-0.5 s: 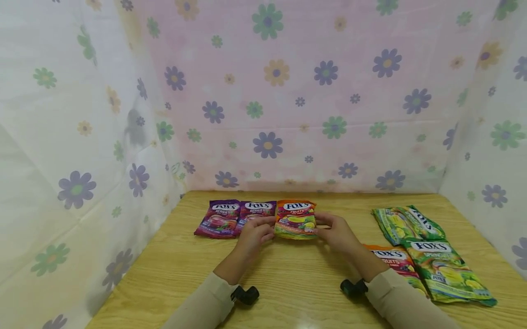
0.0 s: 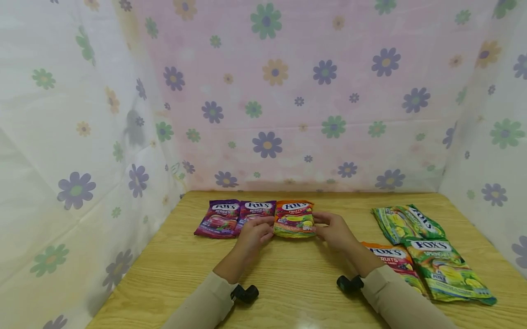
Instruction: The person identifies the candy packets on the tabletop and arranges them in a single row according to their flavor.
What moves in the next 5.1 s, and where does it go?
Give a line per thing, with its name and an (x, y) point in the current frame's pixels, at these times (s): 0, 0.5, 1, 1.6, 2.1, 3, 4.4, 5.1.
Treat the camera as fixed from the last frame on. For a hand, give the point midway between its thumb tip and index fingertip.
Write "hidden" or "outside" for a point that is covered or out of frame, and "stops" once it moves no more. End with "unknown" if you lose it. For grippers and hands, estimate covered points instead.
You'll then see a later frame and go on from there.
left hand: (268, 222) (267, 222) (270, 224) (273, 228) (274, 228) (273, 226) (313, 247) (344, 256)
right hand: (306, 219) (305, 219) (305, 219) (306, 221) (306, 221) (306, 223) (353, 225) (393, 244)

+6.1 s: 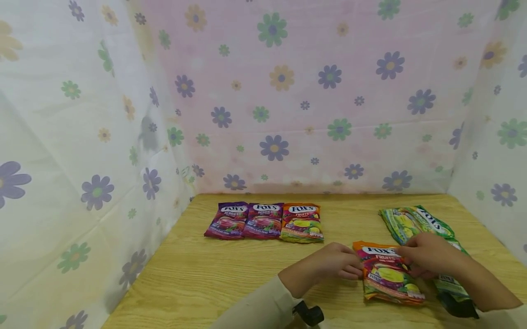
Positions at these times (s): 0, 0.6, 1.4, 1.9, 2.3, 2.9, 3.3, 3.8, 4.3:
orange Fox's Fruits candy packet: (387, 272) (383, 271) (380, 258) (372, 240) (360, 226) (346, 216) (342, 214) (337, 221) (336, 222)
left hand: (357, 261) (355, 268) (354, 254) (344, 234) (333, 222) (322, 216) (319, 218) (315, 220) (314, 221)
right hand: (392, 256) (397, 271) (390, 248) (381, 232) (370, 216) (357, 209) (354, 212) (346, 221) (346, 223)

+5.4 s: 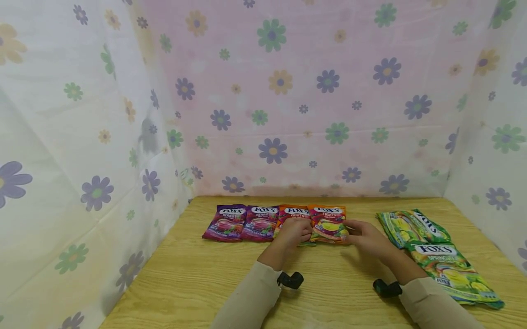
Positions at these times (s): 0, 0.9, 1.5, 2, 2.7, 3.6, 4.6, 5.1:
green Fox's candy packet: (413, 228) (413, 228) (413, 228) (413, 228) (410, 231) (409, 228) (396, 213) (387, 219)
left hand: (307, 224) (308, 223) (316, 218) (336, 211) (357, 225) unknown
right hand: (335, 229) (338, 230) (348, 226) (386, 221) (405, 243) (405, 241) (402, 210) (393, 212)

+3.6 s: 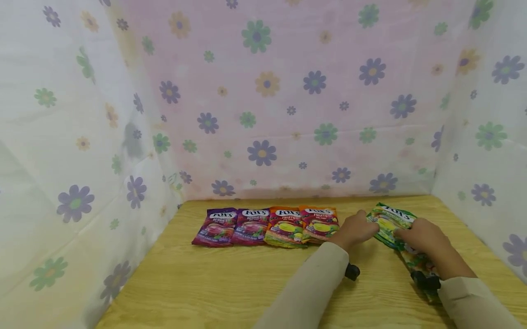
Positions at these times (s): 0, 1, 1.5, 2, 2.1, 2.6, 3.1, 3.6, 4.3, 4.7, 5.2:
green Fox's candy packet: (393, 225) (379, 207) (372, 211) (363, 218) (362, 220) (358, 226) stops
right hand: (395, 238) (390, 207) (382, 210) (373, 216) (371, 218) (367, 225) (367, 228) stops

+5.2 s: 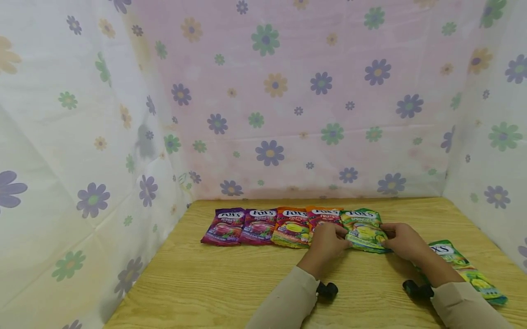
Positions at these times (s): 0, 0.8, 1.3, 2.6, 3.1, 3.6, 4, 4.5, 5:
green Fox's candy packet: (460, 270) (460, 270) (460, 270) (456, 277) (457, 278) (454, 269) (444, 254) (429, 236) (421, 229)
left hand: (346, 239) (346, 239) (361, 239) unknown
right hand: (374, 234) (375, 234) (388, 228) (456, 265) (458, 265) (456, 257) (447, 243) (433, 230) (423, 221)

